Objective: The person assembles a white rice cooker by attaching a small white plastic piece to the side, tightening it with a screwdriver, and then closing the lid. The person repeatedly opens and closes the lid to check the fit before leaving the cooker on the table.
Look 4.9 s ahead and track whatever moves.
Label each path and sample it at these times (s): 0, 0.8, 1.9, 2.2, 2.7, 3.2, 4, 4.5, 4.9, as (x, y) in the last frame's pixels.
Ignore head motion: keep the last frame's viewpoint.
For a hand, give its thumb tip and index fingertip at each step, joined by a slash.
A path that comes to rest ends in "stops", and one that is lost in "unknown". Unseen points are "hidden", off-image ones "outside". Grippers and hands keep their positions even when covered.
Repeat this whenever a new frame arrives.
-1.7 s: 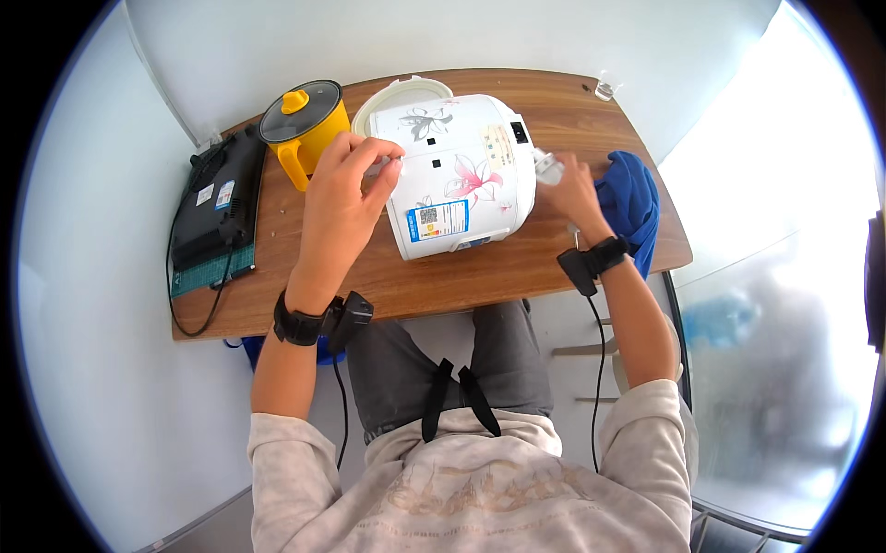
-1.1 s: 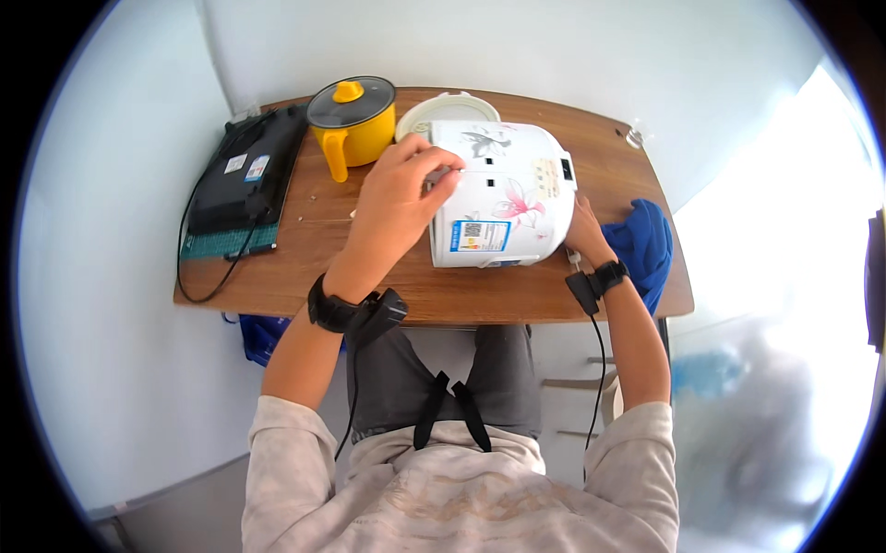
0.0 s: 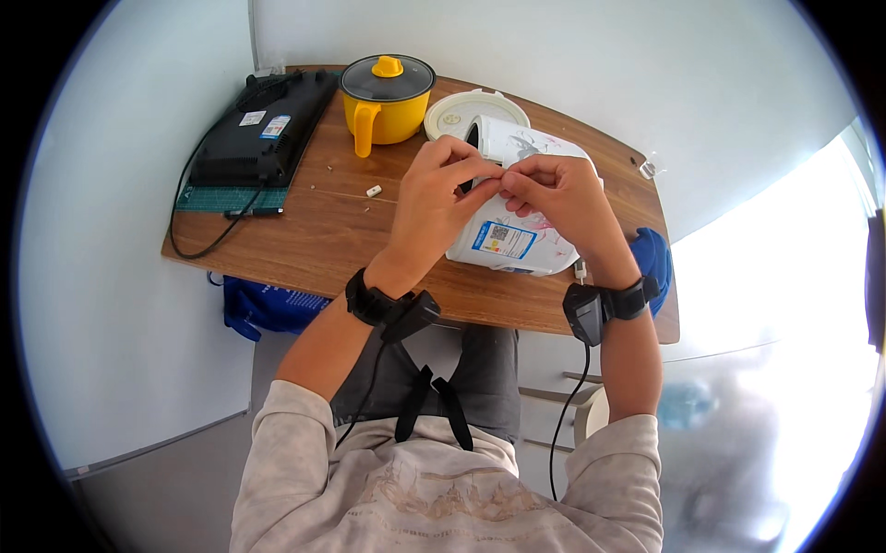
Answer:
white floral rice cooker: (519, 205) (513, 188) (511, 191) (509, 190) (510, 190) (513, 191) stops
small metal screw: (503, 174) (516, 185) (516, 191) (515, 191) (512, 192) (520, 198) hidden hidden hidden
left hand: (498, 186)/(498, 175) (522, 213)/(511, 188) (528, 221)/(510, 202) (529, 222)/(512, 201) (528, 220)/(511, 202) (531, 226)/(512, 205) (529, 221)/(510, 200) (528, 228)/(507, 203) (527, 231)/(511, 204)
right hand: (507, 178)/(502, 183) (525, 193)/(525, 183) (528, 202)/(525, 188) (523, 203)/(524, 189) (517, 197)/(536, 200) (528, 201)/(532, 196) (521, 201)/(538, 198) (531, 212)/(537, 208) (529, 211)/(541, 206)

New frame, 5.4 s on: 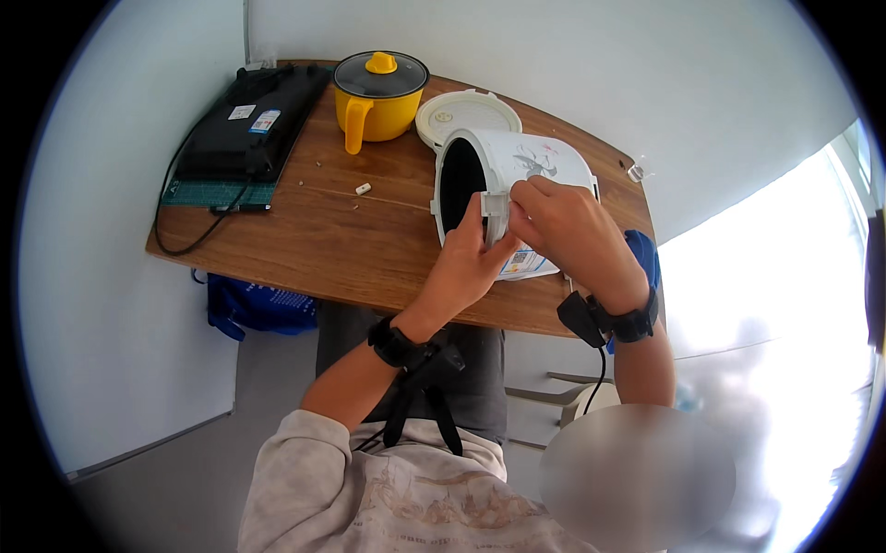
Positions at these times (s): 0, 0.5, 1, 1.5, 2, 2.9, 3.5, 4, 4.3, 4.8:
white floral rice cooker: (508, 187) (509, 188) (508, 188) (510, 188) (511, 191) (528, 206) stops
white plastic hinge cover: hidden hidden hidden hidden hidden hidden (553, 211) (577, 205) (609, 182) (513, 209)
left hand: (519, 231)/(501, 209) (520, 230)/(501, 206) (519, 233)/(501, 212) (519, 231)/(503, 208) (520, 234)/(506, 205) (497, 208)/(485, 184) (483, 206)/(468, 178) (496, 218)/(484, 194) (494, 217)/(485, 197) (490, 236)/(483, 200)
right hand: (520, 218)/(533, 213) (507, 205)/(532, 210) (512, 216)/(524, 208) (510, 211)/(531, 210) (520, 206)/(535, 201) (588, 273)/(588, 273) (548, 220)/(564, 215) (561, 209)/(576, 194) (603, 215)/(615, 169) (526, 244)/(512, 195)

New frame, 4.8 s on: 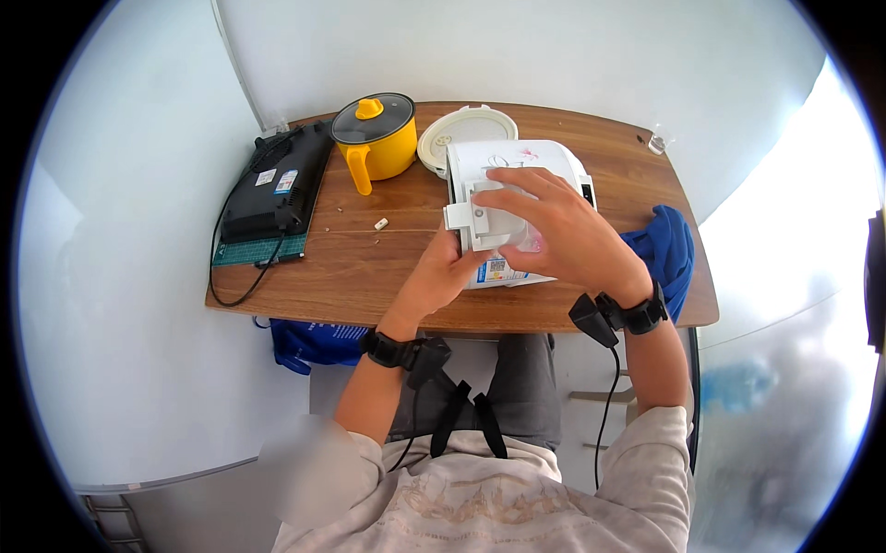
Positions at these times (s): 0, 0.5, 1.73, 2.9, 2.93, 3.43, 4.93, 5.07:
white floral rice cooker: (518, 207) (520, 208) (514, 208) (523, 196) (521, 196) (516, 193) stops
left hand: (489, 245)/(481, 212) (501, 266)/(491, 217) (461, 221)/(459, 212) (494, 232)/(500, 218) (494, 232)/(500, 216) (499, 236)/(500, 214) (512, 233)/(505, 210) (512, 230)/(505, 207)
right hand: (513, 246)/(483, 203) (510, 247)/(482, 209) (611, 273)/(612, 274) (499, 229)/(501, 220) (498, 227)/(501, 218) (495, 229)/(497, 220) (496, 219)/(516, 225) (495, 215)/(522, 226)

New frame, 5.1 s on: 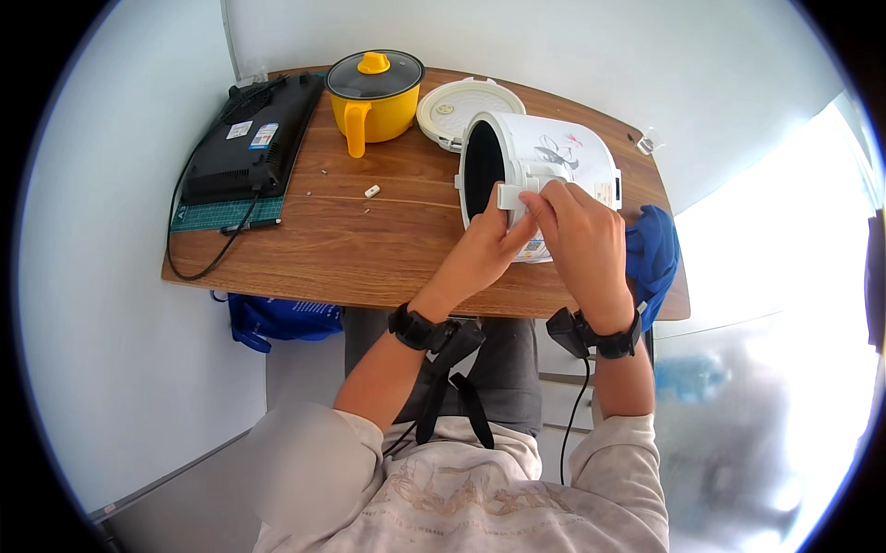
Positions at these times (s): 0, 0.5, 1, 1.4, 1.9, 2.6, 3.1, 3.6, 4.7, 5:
white floral rice cooker: (537, 173) (536, 170) (536, 169) (535, 170) (539, 168) (538, 185) (546, 183) (540, 191) (510, 189) (501, 187)
white plastic hinge cover: (526, 187) (525, 179) (524, 178) (522, 181) (523, 179) (530, 177) (524, 161) (518, 152) (535, 198) (521, 184)
gray-handled screwdriver: hidden hidden hidden hidden hidden hidden (586, 256) (611, 259) (608, 322) (579, 283)
small metal screw: hidden (531, 190) (531, 192) (531, 193) (526, 188) (521, 181) (512, 164) (509, 151) (531, 201) (523, 186)
left hand: (536, 215)/(524, 189) (535, 210)/(527, 183) (537, 207)/(528, 182) (537, 211)/(527, 183) (537, 208)/(527, 179) (530, 197)/(525, 176) (526, 177)/(521, 173) (541, 186)/(517, 162) (524, 222)/(510, 165) (528, 223)/(495, 154)
right hand: (529, 198)/(554, 213) (541, 201)/(544, 190) (539, 199)/(549, 196) (543, 194)/(544, 193) (544, 207)/(549, 196) (575, 189)/(579, 181) (580, 241)/(594, 244) (607, 255)/(620, 255) (624, 351)/(623, 337) (583, 311)/(600, 293)

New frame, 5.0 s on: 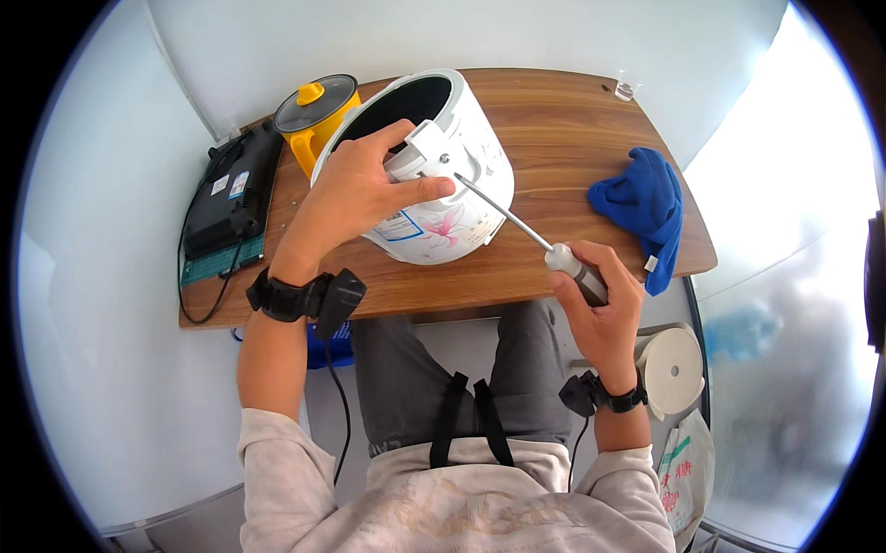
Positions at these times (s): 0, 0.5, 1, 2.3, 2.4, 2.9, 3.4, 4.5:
white floral rice cooker: (421, 166) (415, 162) (428, 163) (439, 167) stops
white plastic hinge cover: (442, 156) (449, 175) (471, 196) (486, 210) stops
gray-handled screwdriver: (545, 247) (560, 217) (570, 261) (573, 266) (572, 265) (556, 286) (511, 314) (563, 281)
small metal screw: (444, 158) (450, 185) (474, 206) (486, 224) (486, 224) (486, 224) (491, 219) (488, 216)
left hand: (452, 194)/(414, 137) (447, 205)/(429, 159) (455, 220)/(448, 182) (471, 233)/(454, 186) (471, 233)/(455, 185) (472, 234)/(458, 185) (474, 228)/(458, 182) (481, 228)/(458, 177)
right hand: (551, 278)/(568, 252) (571, 236)/(585, 206) (580, 275)/(590, 249) (579, 280)/(594, 256) (579, 280)/(593, 256) (562, 309)/(578, 281) (502, 343)/(505, 332) (566, 302)/(578, 272)

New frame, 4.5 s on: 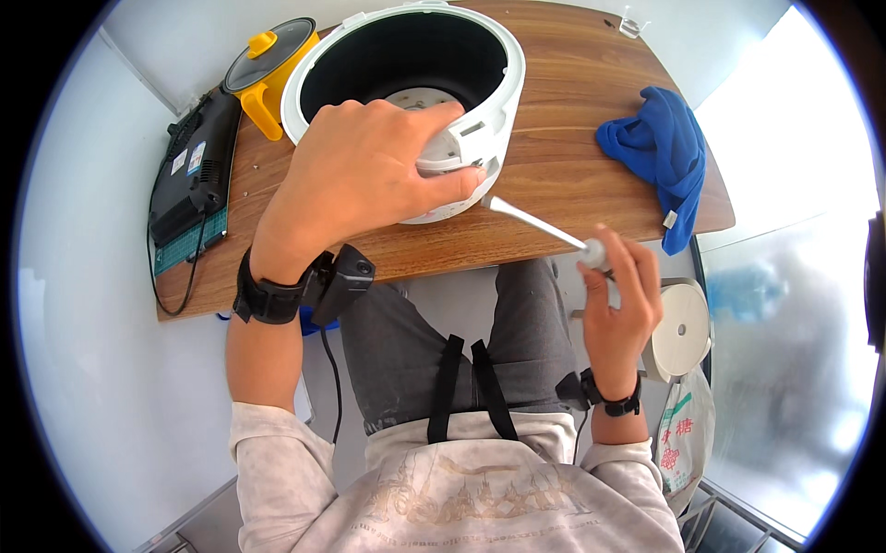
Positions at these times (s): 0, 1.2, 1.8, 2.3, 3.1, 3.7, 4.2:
gray-handled screwdriver: (573, 242) (596, 217) (510, 284) (512, 276) (586, 220) (573, 234) (494, 308)
right hand: (577, 267)/(592, 232) (610, 245)/(620, 196) (520, 317)/(489, 324) (509, 312)/(490, 292) (601, 244)/(610, 199) (579, 264)/(593, 223) (523, 323)/(464, 347)

